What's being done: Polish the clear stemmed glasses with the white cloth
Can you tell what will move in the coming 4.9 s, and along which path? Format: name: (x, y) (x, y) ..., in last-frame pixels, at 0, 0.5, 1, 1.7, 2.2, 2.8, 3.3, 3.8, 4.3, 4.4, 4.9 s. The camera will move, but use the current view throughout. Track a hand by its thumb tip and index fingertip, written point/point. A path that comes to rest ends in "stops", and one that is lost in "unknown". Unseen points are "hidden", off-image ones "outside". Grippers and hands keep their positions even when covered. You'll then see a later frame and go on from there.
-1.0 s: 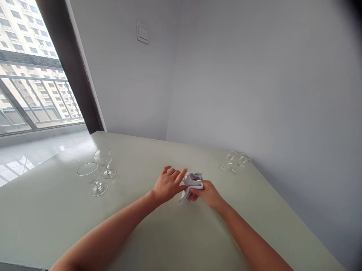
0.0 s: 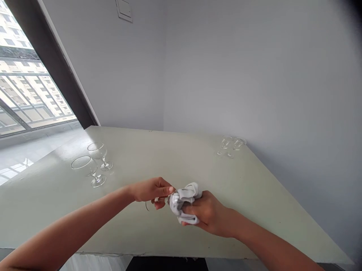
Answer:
white cloth: (186, 202) (189, 202) (189, 199) (207, 169) (185, 178) (182, 162) (175, 179) (172, 167) (184, 164) (184, 168) (176, 181)
clear stemmed glass: (176, 200) (181, 199) (185, 188) (177, 179) (182, 181) (184, 156) (178, 160) (170, 156) (169, 153) (165, 149) (184, 153)
left hand: (174, 187)/(169, 206) (177, 202)/(169, 210) (179, 195)/(180, 185) (173, 184)/(173, 187) (178, 187)/(180, 177) (176, 163)/(181, 151) (180, 159)/(179, 152) (170, 153)/(168, 154) (168, 149)/(170, 151) (162, 145)/(164, 147) (190, 162)/(181, 143)
right hand: (187, 222)/(182, 220) (190, 221)/(188, 222) (189, 206)/(188, 211) (212, 180)/(206, 170) (185, 169)/(181, 176) (182, 163)/(179, 161) (181, 168)/(178, 172) (177, 180)/(171, 172) (188, 164)/(187, 158) (184, 169)/(182, 162) (183, 161)/(181, 161)

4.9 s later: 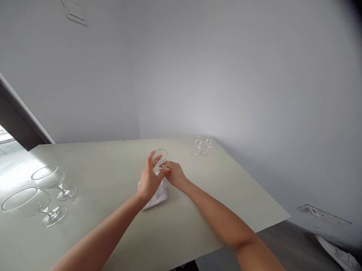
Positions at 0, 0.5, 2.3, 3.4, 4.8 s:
white cloth: (157, 193) (157, 193) (166, 180) (147, 177) (165, 188)
clear stemmed glass: (161, 160) (188, 150) (184, 148) stops
clear stemmed glass: (53, 181) (53, 181) (56, 179) (139, 176) (157, 183)
left hand: (167, 169)/(155, 151) (149, 184)/(148, 175) (78, 173)/(59, 177) (150, 178)/(144, 167) (156, 185)/(159, 182)
right hand: (161, 169)/(159, 168) (185, 153)/(184, 152) (172, 173)/(171, 174) (149, 179)/(144, 177) (165, 187)/(164, 189)

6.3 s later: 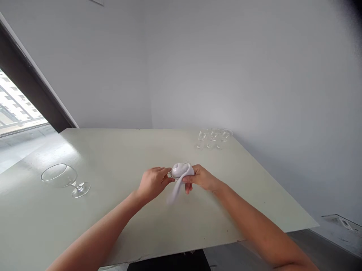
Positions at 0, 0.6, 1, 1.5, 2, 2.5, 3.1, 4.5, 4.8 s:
white cloth: (180, 175) (198, 158) (172, 161) (171, 159) (171, 173) (171, 168) (164, 177) (172, 192) (172, 192)
clear stemmed glass: (177, 172) (171, 166) (170, 169) (166, 160) (168, 160) (160, 165) (156, 163) (208, 145) (230, 144)
left hand: (173, 178)/(170, 179) (168, 174)/(163, 181) (170, 177)/(167, 179) (165, 167)/(159, 154) (169, 171)/(161, 155) (161, 162)/(153, 156) (156, 159)/(158, 160) (175, 177)/(169, 160) (173, 175)/(172, 164)
right hand: (183, 180)/(182, 182) (197, 174)/(191, 169) (173, 163)/(171, 167) (178, 156)/(172, 158) (172, 166)/(167, 170) (172, 168)/(174, 170) (170, 176)/(164, 175) (199, 157)/(198, 155) (224, 150)/(222, 151)

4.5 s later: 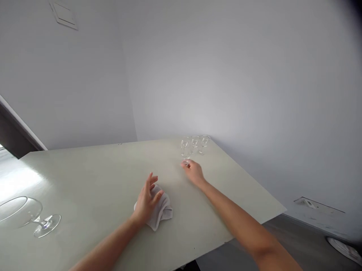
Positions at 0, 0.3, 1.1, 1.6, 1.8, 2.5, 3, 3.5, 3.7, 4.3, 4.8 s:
white cloth: (159, 209) (159, 209) (159, 209) (148, 203) (148, 201) (175, 185) (150, 193) (153, 191) (153, 195) (157, 191) (166, 193)
clear stemmed glass: (188, 154) (210, 149) (207, 151) stops
clear stemmed glass: (27, 215) (27, 215) (27, 215) (27, 215) (22, 223) (140, 167) (145, 177) (153, 181) (154, 183) (156, 181) (160, 184)
left hand: (160, 190)/(153, 173) (159, 189)/(157, 177) (148, 182)/(147, 172) (55, 223)/(43, 225) (42, 226)/(10, 231) (143, 175)/(133, 165) (145, 180)/(138, 168) (149, 183)/(151, 171) (152, 187)/(151, 175) (153, 185)/(152, 176) (157, 186)/(157, 182)
right hand: (183, 165)/(182, 164) (205, 156)/(204, 156) (176, 191)/(167, 187) (156, 217)/(145, 207) (156, 213)/(147, 206) (184, 166)/(181, 165) (152, 181)/(149, 171) (154, 185)/(152, 185) (156, 188)/(152, 187) (162, 181)/(156, 179) (167, 184)/(162, 183)

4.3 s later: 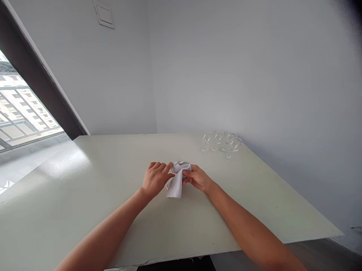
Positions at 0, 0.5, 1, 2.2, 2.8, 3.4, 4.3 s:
white cloth: (178, 180) (187, 184) (180, 182) (184, 164) (187, 162) (186, 169) (193, 157)
clear stemmed glass: (178, 171) (181, 174) (180, 172) (184, 171) (184, 163) (189, 158) (166, 157)
left hand: (175, 175)/(174, 165) (178, 175)/(178, 172) (173, 176)/(177, 165) (175, 178)/(182, 165) (177, 167)/(177, 155) (184, 168)/(182, 154) (169, 149)/(165, 149)
right hand: (183, 171)/(178, 169) (189, 175)/(183, 173) (182, 182)/(175, 178) (184, 168)/(180, 169) (192, 161)/(190, 159) (187, 166)/(187, 167) (195, 165)/(190, 160)

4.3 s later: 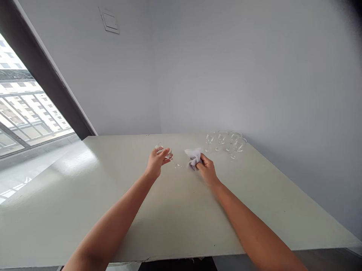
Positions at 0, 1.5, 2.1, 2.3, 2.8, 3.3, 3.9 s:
white cloth: (194, 157) (177, 191) (177, 195) (177, 195) (177, 195) (177, 195) (173, 184)
clear stemmed glass: (166, 156) (166, 149) (206, 150) (222, 147) (221, 146) (220, 149) (220, 149)
left hand: (169, 148)/(167, 149) (168, 148)/(160, 140) (191, 172)/(183, 152) (182, 166)/(179, 158) (179, 167)/(180, 162) (174, 160)/(175, 160) (157, 180)/(159, 179)
right hand: (196, 165)/(191, 159) (177, 177)/(175, 176) (200, 157)/(199, 156) (215, 152)/(214, 152) (218, 152)/(218, 154) (191, 198)/(193, 194) (192, 187)/(188, 187)

